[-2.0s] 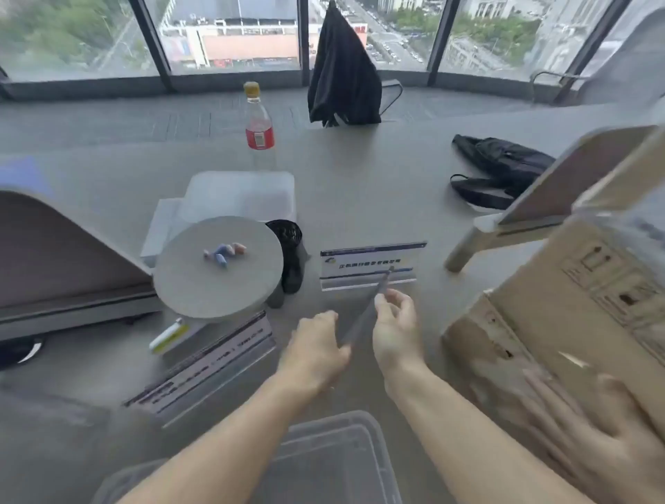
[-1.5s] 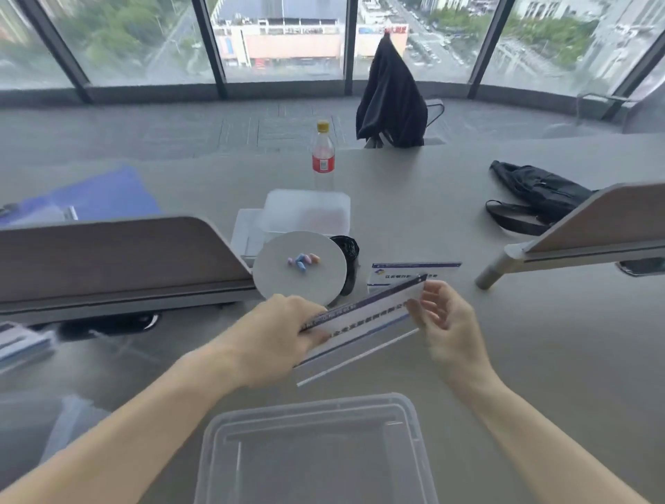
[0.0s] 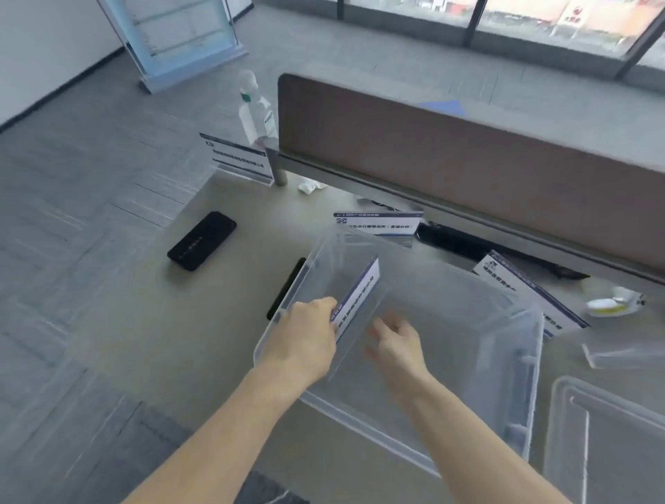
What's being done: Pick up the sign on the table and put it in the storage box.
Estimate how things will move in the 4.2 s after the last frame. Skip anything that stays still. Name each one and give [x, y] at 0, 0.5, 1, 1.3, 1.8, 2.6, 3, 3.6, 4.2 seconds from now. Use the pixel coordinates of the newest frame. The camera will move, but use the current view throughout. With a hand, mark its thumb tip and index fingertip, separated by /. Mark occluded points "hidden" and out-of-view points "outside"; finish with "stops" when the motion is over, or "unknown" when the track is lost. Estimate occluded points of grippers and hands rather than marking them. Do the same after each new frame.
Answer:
acrylic name sign with purple border: [352, 306] [333, 309] [324, 302] [324, 302] hidden hidden hidden hidden hidden
left hand: [328, 320]/[326, 332] [303, 334]/[319, 326] [299, 333]/[308, 314] [298, 333]/[306, 314] [362, 275]/[353, 245] outside outside outside outside
right hand: [370, 322]/[369, 319] [341, 322]/[331, 315] [334, 327]/[331, 317] [333, 329]/[333, 318] [383, 289]/[393, 267] outside outside outside outside

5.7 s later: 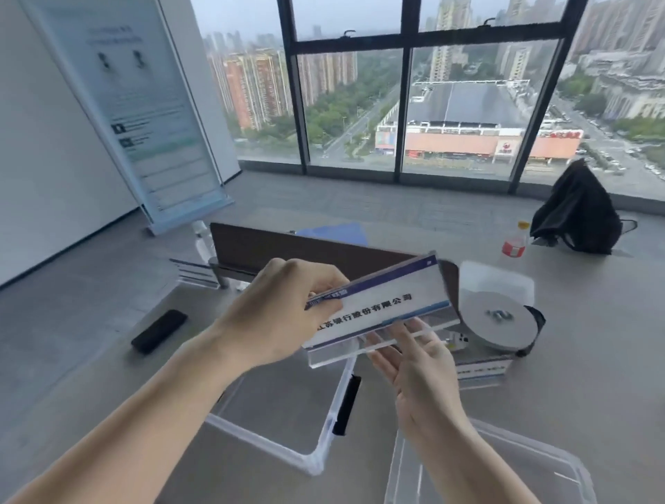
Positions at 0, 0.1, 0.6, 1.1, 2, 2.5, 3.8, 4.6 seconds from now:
acrylic name sign with purple border: [378, 310] [329, 309] [243, 347] [243, 364] [243, 368] [236, 360] hidden hidden
left hand: [343, 301]/[356, 296] [293, 304]/[306, 298] [221, 339]/[235, 342] [232, 367]/[227, 374] [226, 376]/[233, 373] [230, 366]/[231, 369] [440, 354]/[431, 350] [459, 366]/[455, 368]
right hand: [393, 317]/[390, 305] [343, 317]/[344, 310] [263, 354]/[270, 343] [255, 373]/[248, 365] [246, 376]/[253, 370] [249, 374]/[241, 365] [538, 365]/[543, 362] [517, 375]/[519, 374]

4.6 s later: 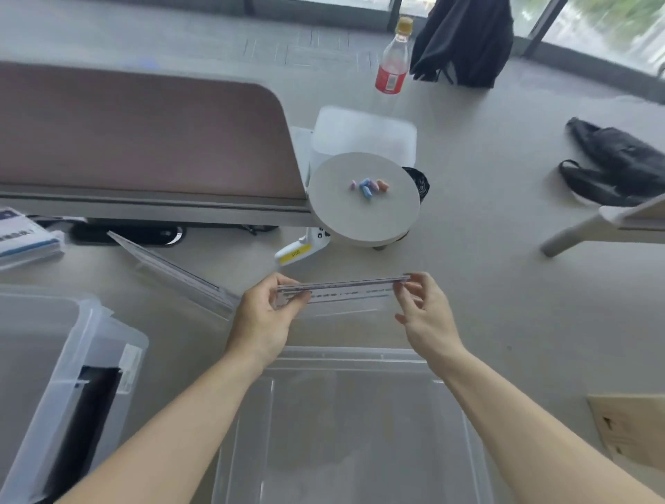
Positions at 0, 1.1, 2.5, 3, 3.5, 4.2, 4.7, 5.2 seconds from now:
acrylic name sign with purple border: [341, 294] outside outside outside outside hidden hidden hidden

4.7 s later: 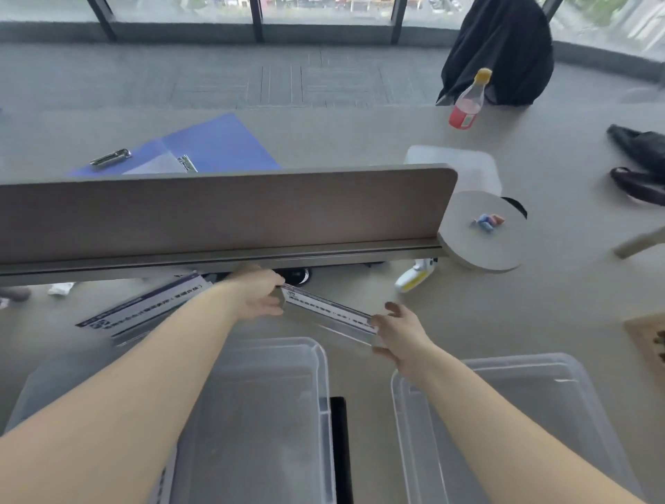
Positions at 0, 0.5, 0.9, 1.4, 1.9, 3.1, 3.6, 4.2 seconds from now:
acrylic name sign with purple border: [330, 313] [338, 312] [368, 296] [183, 445] [174, 484] [200, 440] [198, 442] [198, 452]
left hand: [281, 287]/[282, 283] [287, 296]/[286, 294] [336, 315]/[366, 278] [79, 478]/[128, 443] [126, 489]/[155, 493] [171, 472]/[180, 471] [175, 472]/[178, 458] outside
right hand: [371, 320]/[381, 308] [379, 311]/[374, 312] [407, 286]/[415, 286] outside/[316, 333] [203, 473]/[193, 468] [215, 446]/[194, 451] [214, 450]/[199, 445] [113, 307]/[121, 283]

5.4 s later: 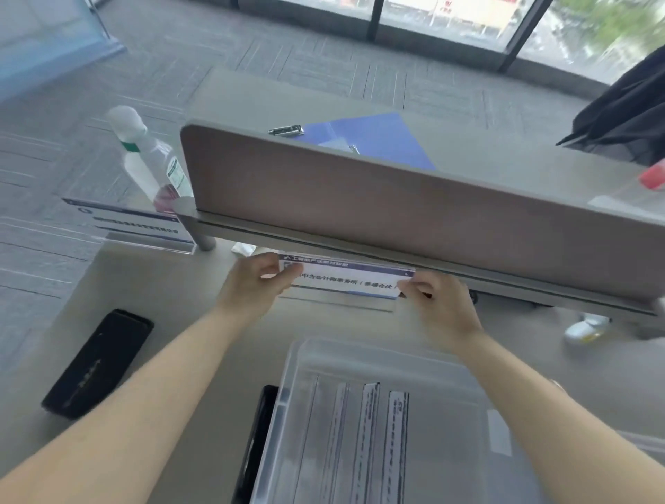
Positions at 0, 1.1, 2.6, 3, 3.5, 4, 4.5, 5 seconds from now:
acrylic name sign with purple border: [345, 281] hidden outside outside hidden hidden hidden hidden
left hand: [302, 265]/[289, 286] outside [443, 478]/[442, 503] [447, 479]/[434, 484] [474, 483]/[451, 451] [163, 414]/[197, 342] outside [56, 218]/[46, 207]
right hand: [402, 281]/[410, 300] outside [440, 492]/[423, 480] [441, 488]/[424, 462] [490, 500]/[479, 451] [630, 483]/[565, 336] [104, 223]/[136, 196] [138, 224]/[162, 219]

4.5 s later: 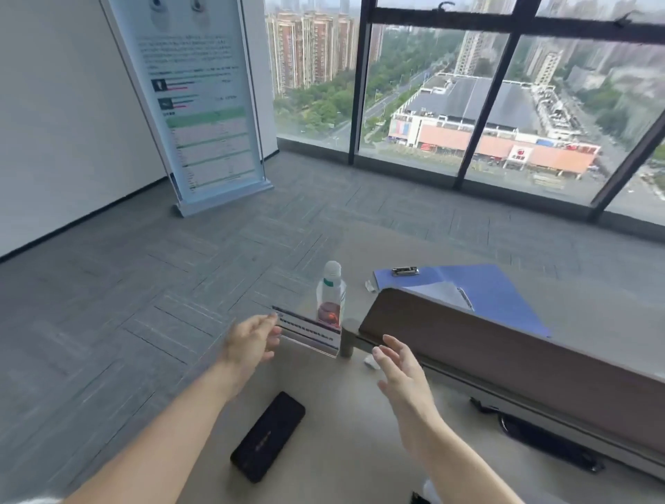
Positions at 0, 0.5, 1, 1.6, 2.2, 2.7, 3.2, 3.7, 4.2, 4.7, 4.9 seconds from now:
acrylic name sign with purple border: [306, 331] [306, 331] [303, 332] [291, 337] [484, 380] outside outside outside outside outside outside
left hand: [274, 317]/[281, 323] [272, 320]/[262, 311] [276, 328]/[277, 323] [254, 337]/[260, 332] [471, 342]/[480, 341] outside outside outside outside outside outside
right hand: [373, 351]/[379, 335] [329, 336]/[337, 334] [328, 348]/[335, 343] [295, 344]/[295, 348] [489, 396]/[477, 396] outside outside outside outside outside outside

